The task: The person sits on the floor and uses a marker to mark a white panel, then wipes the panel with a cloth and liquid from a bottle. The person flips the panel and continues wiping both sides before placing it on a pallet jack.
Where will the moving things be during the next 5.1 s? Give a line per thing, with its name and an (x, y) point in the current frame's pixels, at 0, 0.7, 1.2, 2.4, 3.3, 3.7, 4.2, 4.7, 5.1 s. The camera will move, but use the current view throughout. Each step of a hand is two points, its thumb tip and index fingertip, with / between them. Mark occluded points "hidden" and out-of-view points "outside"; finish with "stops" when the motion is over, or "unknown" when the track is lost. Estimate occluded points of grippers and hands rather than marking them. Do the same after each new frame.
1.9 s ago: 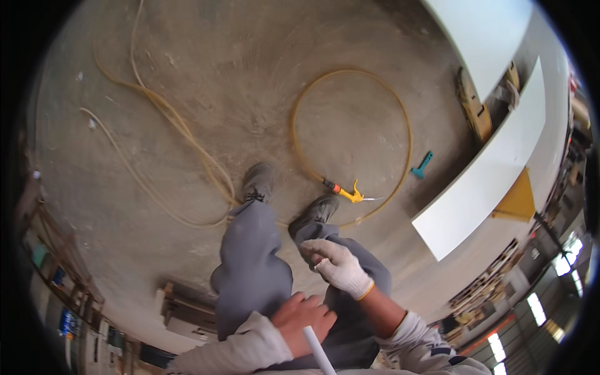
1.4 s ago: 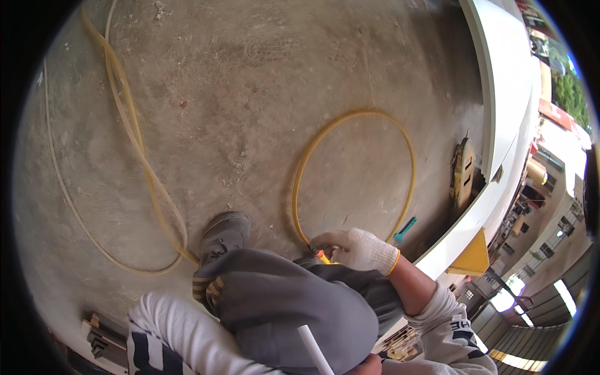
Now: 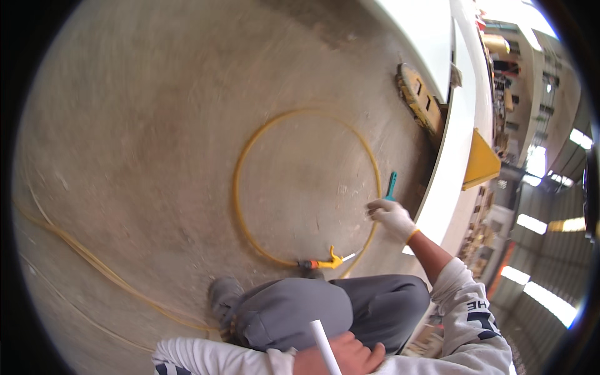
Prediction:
white marker pen: hidden hidden hidden (488, 140) hidden hidden hidden (529, 25) (516, 29)
left hand: (359, 362)/(375, 346) (371, 114)/(373, 110) (377, 93)/(381, 86) (493, 147)/(490, 144) unknown
right hand: (376, 213)/(369, 208) (424, 188)/(433, 187) (425, 193)/(436, 189) (455, 194)/(453, 187) unknown

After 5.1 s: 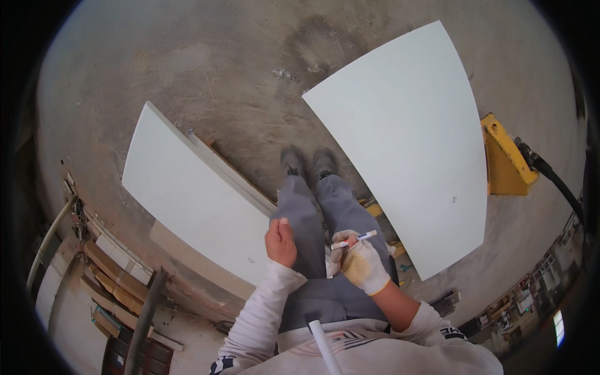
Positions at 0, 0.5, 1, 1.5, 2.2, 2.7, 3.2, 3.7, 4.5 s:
white marker pen: (355, 240) (340, 102) (322, 88) (318, 81) (313, 85) (306, 88) (314, 78) (309, 80) (314, 73)
left hand: (285, 219)/(289, 229) (307, 102)/(306, 98) (305, 93)/(311, 94) (310, 96)/(310, 87) (310, 95)/(310, 86) (311, 95)/(312, 86) (309, 96)/(311, 87) (310, 96)/(314, 94) (310, 97)/(313, 97)
right hand: (353, 237)/(338, 237) (332, 109)/(328, 107) (323, 89)/(317, 89) (318, 86)/(309, 81) (315, 87)/(306, 83) (308, 89)/(303, 85) (317, 84)/(316, 82) stops

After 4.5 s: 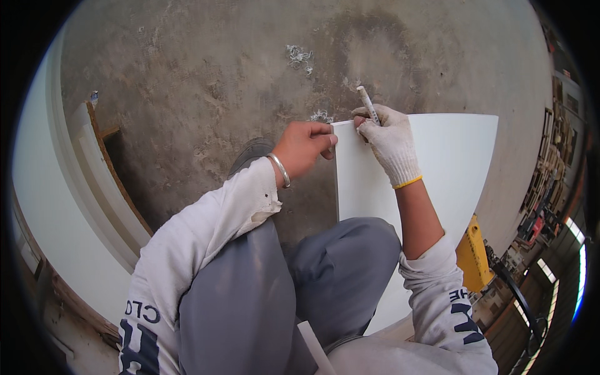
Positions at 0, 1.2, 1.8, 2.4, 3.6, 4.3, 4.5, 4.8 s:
white marker pen: (368, 106) (324, 119) (348, 113) (350, 111) (349, 113) (358, 105) (356, 114) (347, 111)
right hand: (360, 121)/(356, 119) (340, 136)/(349, 131) (352, 130)/(351, 127) (350, 127)/(350, 126) (353, 130)/(352, 126) (356, 122)/(357, 121) (355, 130)/(352, 124) (350, 128)/(351, 126)

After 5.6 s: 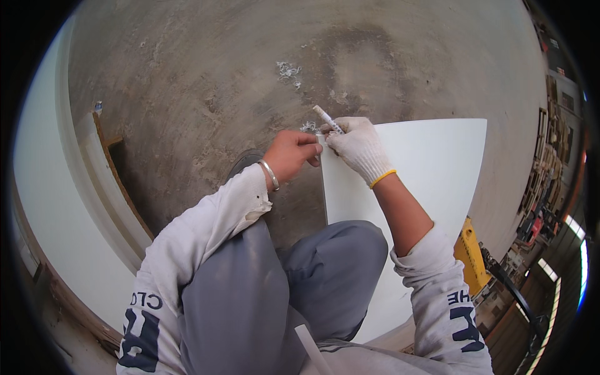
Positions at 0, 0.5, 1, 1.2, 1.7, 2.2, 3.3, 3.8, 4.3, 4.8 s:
white marker pen: (328, 120) (379, 135) (373, 137) (372, 136) (329, 125) (327, 122) (335, 121) (359, 114) (353, 114) (350, 114)
left hand: (320, 148)/(323, 147) (319, 141)/(316, 135) (316, 127)/(309, 137) (315, 131)/(310, 137) (309, 140)/(311, 134) (314, 143)/(318, 135) (313, 145)/(316, 135) (314, 143)/(314, 134) (311, 134)/(312, 134) (307, 129)/(302, 131)
right hand: (329, 138)/(328, 133) (362, 140)/(355, 133) (360, 143)/(350, 134) (360, 143)/(350, 134) (334, 136)/(329, 130) (326, 137)/(324, 135) (334, 136)/(328, 134) (343, 125)/(336, 118) (341, 126)/(333, 120) (339, 128)/(332, 122)

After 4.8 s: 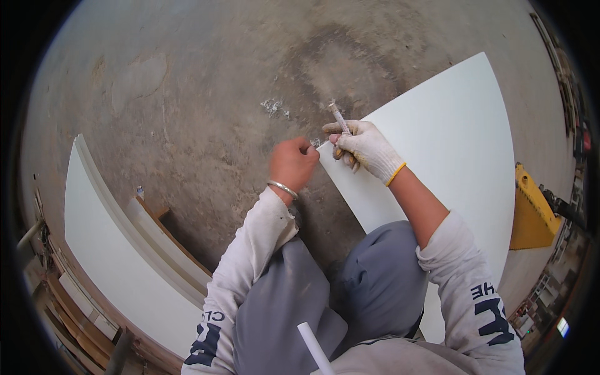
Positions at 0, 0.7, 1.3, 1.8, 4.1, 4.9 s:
white marker pen: (339, 120) (334, 120) (328, 130) (266, 164) (410, 361) (410, 361)
left hand: (311, 149)/(309, 152) (317, 146)/(313, 150) (318, 151)/(318, 142) (283, 176)/(286, 177) (398, 287)/(404, 279) (377, 356)/(379, 343)
right hand: (333, 138)/(329, 133) (332, 137)/(325, 132) (329, 146)/(319, 138) (293, 177)/(289, 167) outside/(386, 373) (407, 340)/(411, 337)

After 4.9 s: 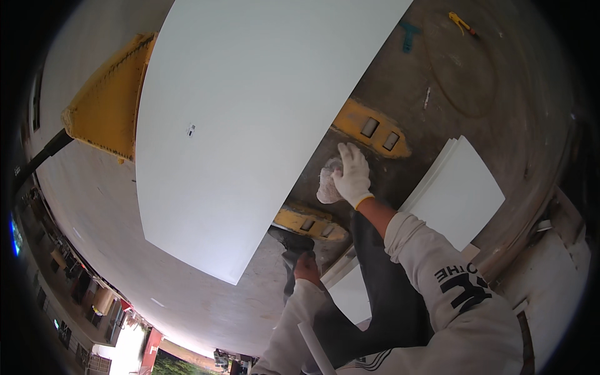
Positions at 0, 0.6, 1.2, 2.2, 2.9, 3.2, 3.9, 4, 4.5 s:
large white panel: (239, 122) (248, 133) (253, 139) (237, 198) (119, 271) (113, 210) (139, 131) (144, 131) (186, 134)
left hand: (314, 261)/(307, 252) (278, 207)/(268, 190) (295, 244)/(281, 227) (283, 289)/(266, 272) (150, 344)/(139, 330) (73, 285)/(69, 283) (43, 210)/(51, 209) (44, 211)/(52, 210) (70, 170)/(79, 169)
right hand: (340, 167)/(344, 145) (343, 92)/(345, 92) (382, 128)/(381, 124) (399, 191)/(394, 187) unknown

